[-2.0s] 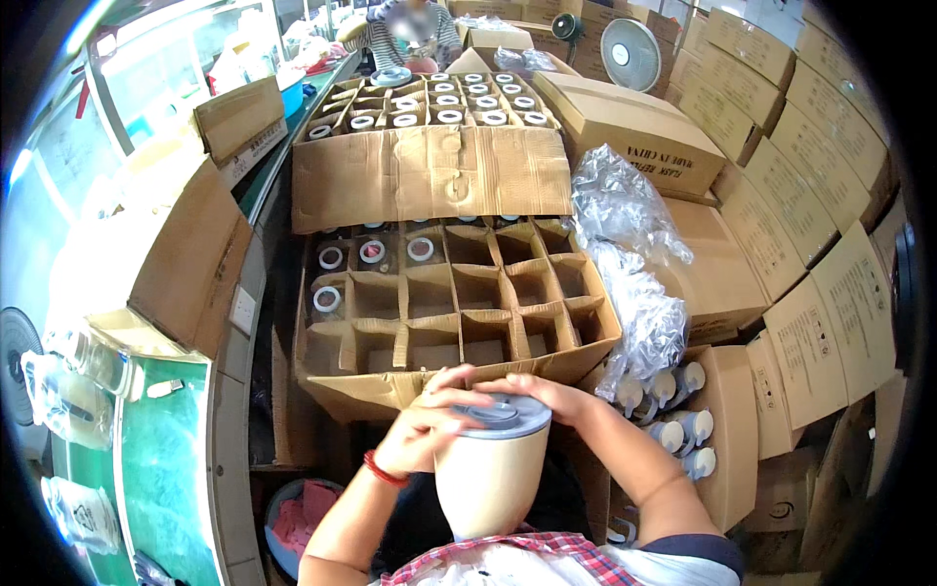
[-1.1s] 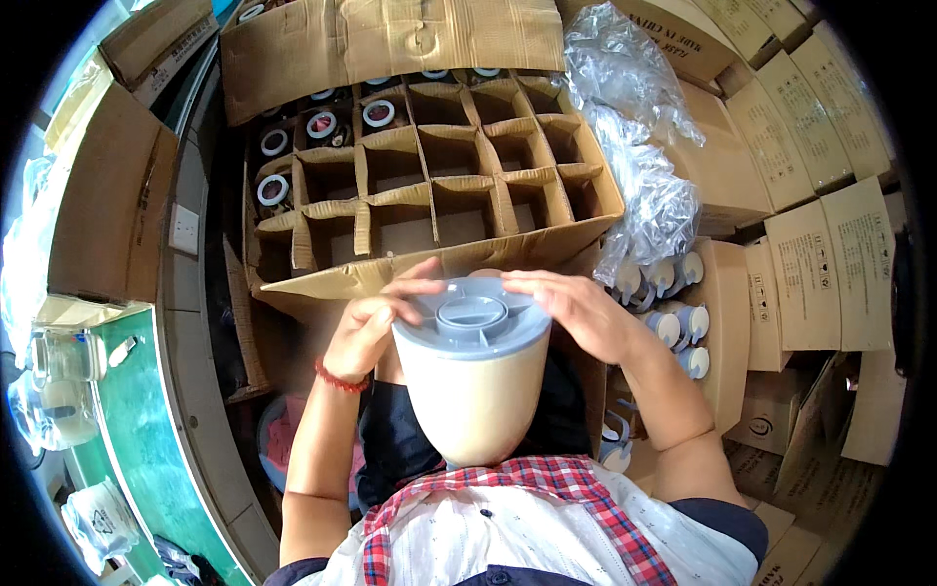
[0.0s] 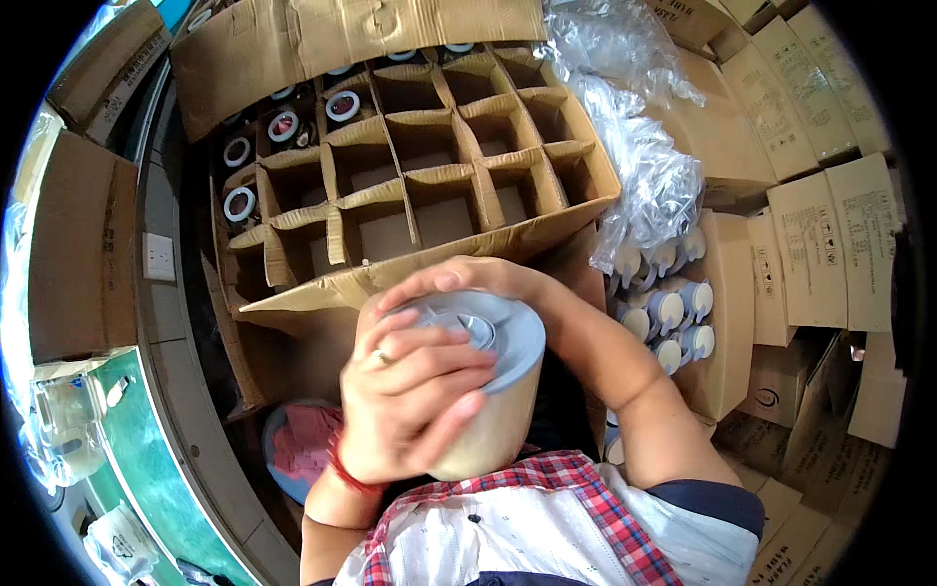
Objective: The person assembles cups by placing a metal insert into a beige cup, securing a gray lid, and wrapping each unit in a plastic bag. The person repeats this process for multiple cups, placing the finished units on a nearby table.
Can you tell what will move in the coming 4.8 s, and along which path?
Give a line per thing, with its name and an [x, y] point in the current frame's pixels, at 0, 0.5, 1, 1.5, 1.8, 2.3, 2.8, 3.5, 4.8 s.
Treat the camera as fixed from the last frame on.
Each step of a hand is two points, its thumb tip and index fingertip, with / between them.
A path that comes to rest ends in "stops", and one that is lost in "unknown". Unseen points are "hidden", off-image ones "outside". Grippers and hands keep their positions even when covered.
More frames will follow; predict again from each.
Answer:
beige flask cup with handle: [476, 425] [474, 484] [492, 479] [447, 394] [451, 386] stops
gray round lid: [468, 337] [488, 389] [527, 403] [436, 288] [449, 292] stops
clear plastic bag: [651, 183] [651, 183] [651, 183] [651, 183] [642, 184] [625, 191] [491, 195] [480, 211] [461, 217]
left hand: [454, 391]/[463, 378] [431, 328]/[445, 294] [421, 394]/[433, 380] [379, 356]/[378, 356] [513, 188]/[492, 156] [591, 207]/[573, 200] [372, 240]/[367, 245] [350, 310]/[340, 289] [354, 368]/[362, 366]
right hand: [434, 283]/[387, 311] [515, 429]/[476, 392] [543, 453]/[556, 407] [649, 251]/[652, 226] [647, 209]/[645, 202] [626, 137]/[614, 119] [601, 142]/[594, 120] [536, 285]/[543, 281] [523, 315]/[526, 304]

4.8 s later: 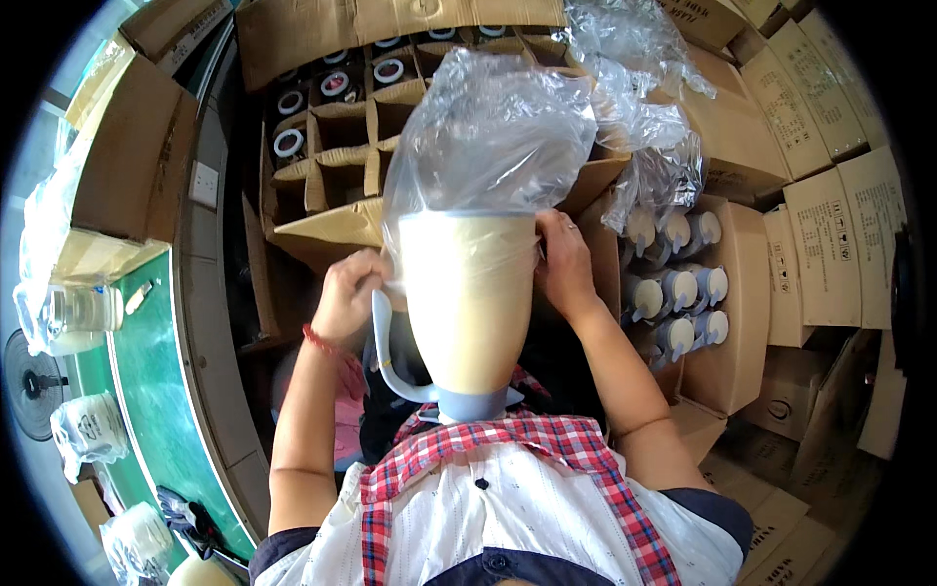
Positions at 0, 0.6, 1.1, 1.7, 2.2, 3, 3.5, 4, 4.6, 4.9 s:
beige flask cup with handle: [468, 308] [468, 308] [340, 275] [105, 484] [90, 444] stops
clear plastic bag: [483, 154] [445, 283] [360, 315] [99, 488] [86, 448] stops
beige flask cup with handle: hidden hidden hidden [681, 344] [479, 233] [464, 335] [431, 323] [468, 326] [468, 294] [468, 294]
gray round lid: hidden hidden hidden hidden [401, 171] [450, 242] [441, 233] [450, 231] [351, 150] [342, 151]
left hand: [372, 279]/[380, 276] [369, 420]/[381, 397] [330, 407]/[330, 396] [105, 498]/[109, 495] [96, 398]/[91, 388] [377, 211]/[432, 194] [601, 357]/[626, 251] [381, 249]/[406, 196] [325, 159]/[320, 151] [319, 163]/[314, 154]
right hand: [534, 245]/[535, 229] [580, 414]/[574, 390] [589, 355]/[595, 331] [414, 254]/[412, 222] [542, 243]/[528, 219] [468, 174]/[430, 176] [352, 203]/[333, 217] [489, 152]/[429, 157] [416, 146]/[371, 115] [375, 169]/[355, 105]

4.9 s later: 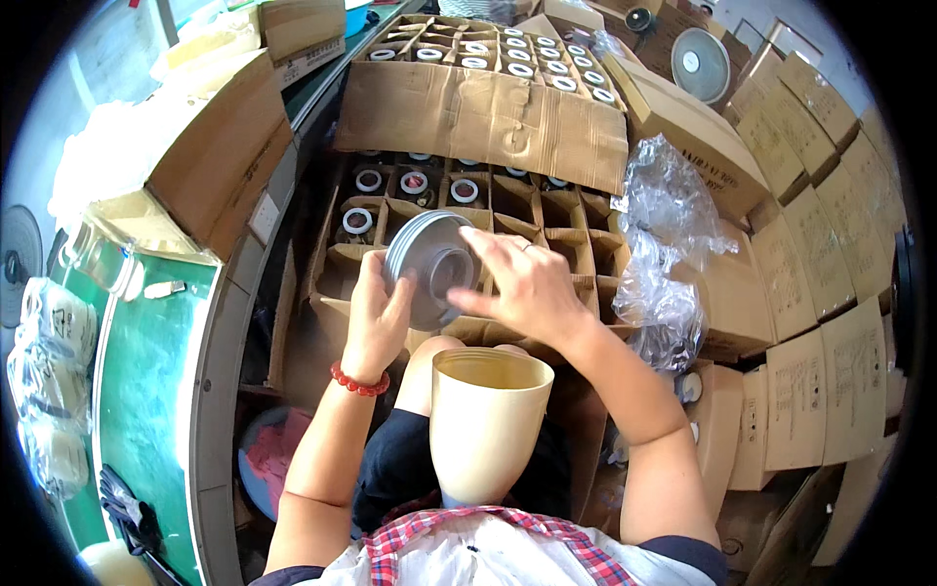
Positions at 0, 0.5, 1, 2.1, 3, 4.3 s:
gray round lid: [435, 270] [447, 271] [423, 256] [423, 309] [307, 280] [397, 289]
shiny silver flask insert: [357, 224] [357, 224] [357, 224] [357, 224] [394, 174] [493, 301]
white sealing ring: [357, 220] [357, 220] [357, 220] [357, 220] [415, 180] hidden
left hand: [410, 270]/[406, 259] [424, 282]/[414, 266] [405, 284]/[389, 262] [388, 287]/[391, 275] [345, 271]/[362, 277] [431, 287]/[449, 304]
right hand: [460, 297]/[462, 235] [448, 295]/[480, 260] [432, 311]/[443, 247] [376, 217]/[374, 207] [434, 213]/[433, 191] [517, 261]/[503, 257]

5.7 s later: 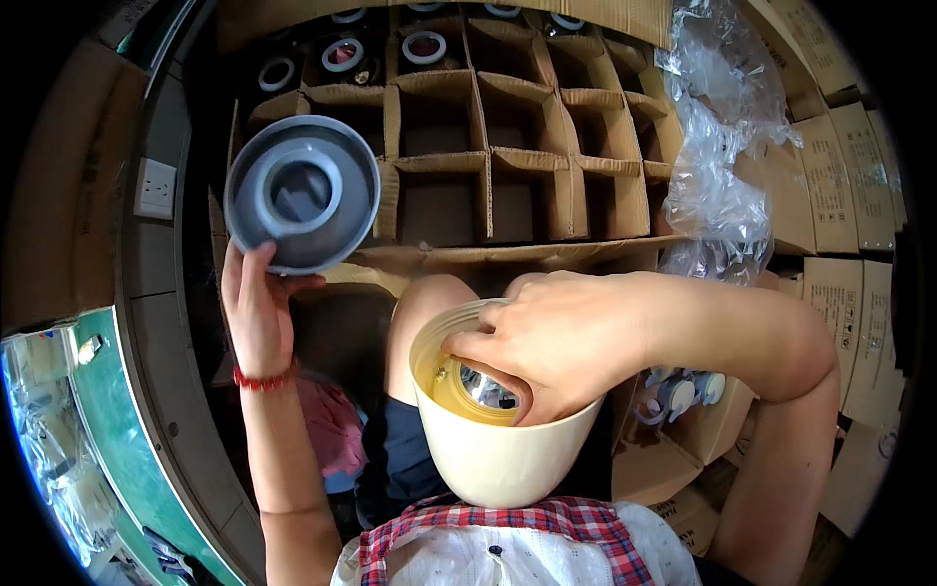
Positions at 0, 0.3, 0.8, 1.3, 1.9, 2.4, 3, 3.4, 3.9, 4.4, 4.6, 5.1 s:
gray round lid: [302, 195] [320, 185] [319, 193] [319, 193] [319, 193] [319, 193] [319, 193] [319, 193] [319, 193] [319, 193] [319, 193] [328, 185]
shiny silver flask insert: [488, 385] [523, 312] [620, 231] [649, 281] [655, 230] [690, 251] [712, 325] [687, 332] [602, 213] [572, 240] [531, 299] [476, 371]
white sealing ring: hidden hidden hidden hidden [536, 135] [552, 123] [551, 205] [539, 196] [488, 150] [497, 340] hidden hidden
left hand: [263, 241]/[270, 215] [286, 214]/[259, 203] [466, 325]/[477, 303] [460, 414]/[448, 409] [548, 140]/[525, 152] [586, 154]/[577, 91] [625, 343]/[707, 198] [570, 398]/[668, 275] [583, 485]/[603, 294] [299, 244]/[257, 207] [294, 222]/[259, 186] [332, 196]/[299, 158]
right hand: [511, 409]/[500, 352] [573, 360]/[531, 258] [718, 226]/[643, 169] [715, 312]/[667, 257] [712, 292]/[671, 244] [700, 319]/[685, 223] [692, 371]/[697, 243] [697, 328]/[651, 242] [708, 238]/[628, 188] [646, 205]/[569, 122] [579, 305]/[502, 199] [495, 371]/[500, 330]

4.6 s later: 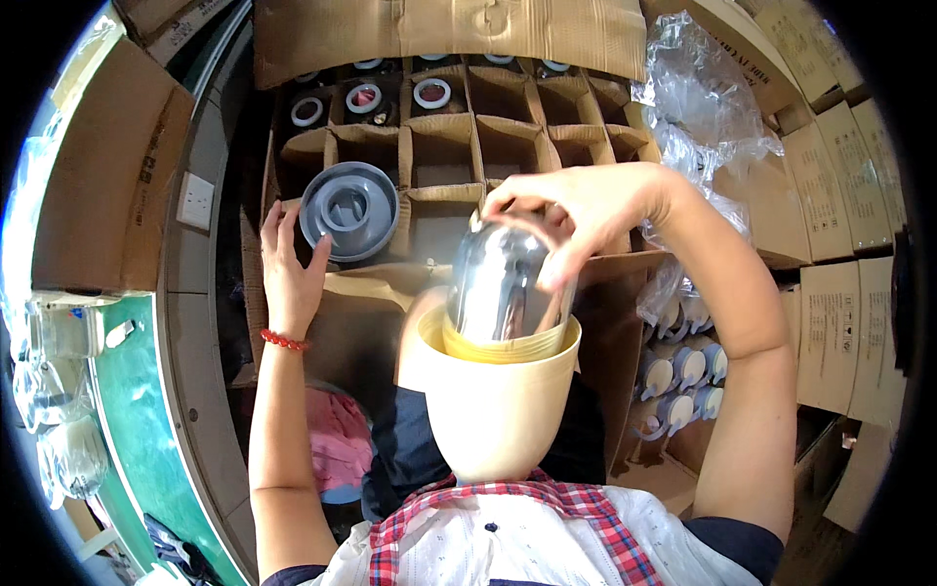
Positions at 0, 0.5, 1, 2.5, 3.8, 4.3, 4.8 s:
gray round lid: [348, 211] [353, 208] [347, 198] [466, 257] [514, 360] [528, 351] [541, 355]
shiny silver flask insert: [509, 286] [470, 352] [492, 347] [496, 356] hidden hidden hidden
left hand: [322, 237]/[294, 205] [355, 218]/[327, 184] [359, 206]/[321, 177] [418, 260]/[419, 217] [468, 378]/[488, 356] [464, 338]/[478, 284] [480, 355]/[503, 323]
right hand: [548, 290]/[493, 217] [487, 358]/[493, 327] [476, 359]/[488, 316] [536, 241]/[513, 232] [597, 365]/[561, 358] [593, 208]/[525, 218] [589, 239]/[526, 243]

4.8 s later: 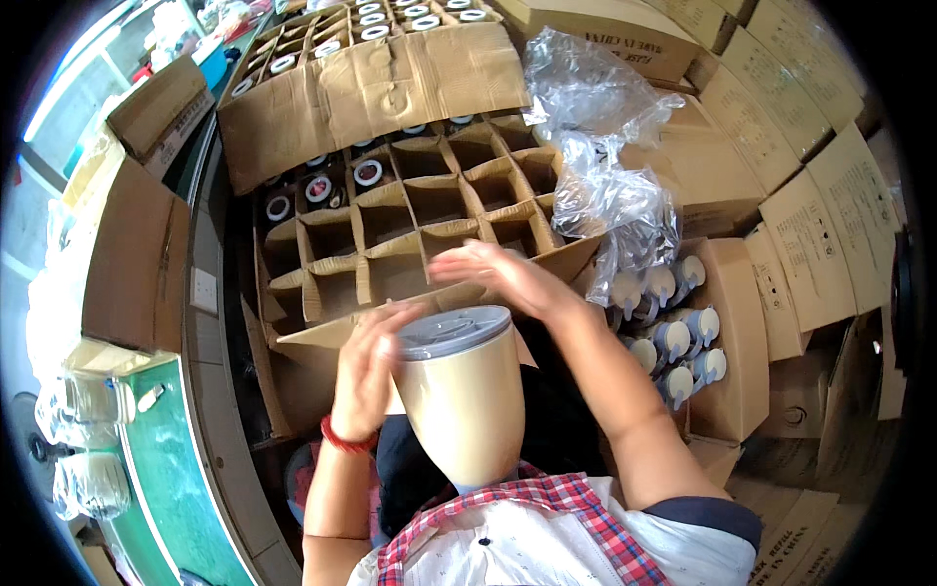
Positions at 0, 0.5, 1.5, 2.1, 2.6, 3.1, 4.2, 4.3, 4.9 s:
beige flask cup with handle: [463, 407] [473, 406] [439, 421] [459, 422] [456, 433] [456, 434] [487, 423] [471, 434] [477, 494]
gray round lid: [451, 331] [464, 331] [419, 359] [440, 350] [433, 349] [439, 347] [471, 333] [456, 344] [509, 439]
left hand: [394, 333]/[417, 316] [440, 342]/[447, 331] [353, 374]/[384, 378] [365, 359]/[392, 366] [353, 359]/[387, 368] [382, 372]/[406, 369] [453, 357]/[459, 337] [416, 372]/[436, 368] [456, 375]/[470, 374]
right hand: [472, 240]/[437, 263] [456, 247]/[415, 284] [463, 327]/[452, 327] [486, 322]/[468, 322] [512, 322]/[481, 316] [486, 300]/[453, 326] [447, 281]/[415, 315] [445, 326]/[416, 335] [524, 450]/[525, 406]

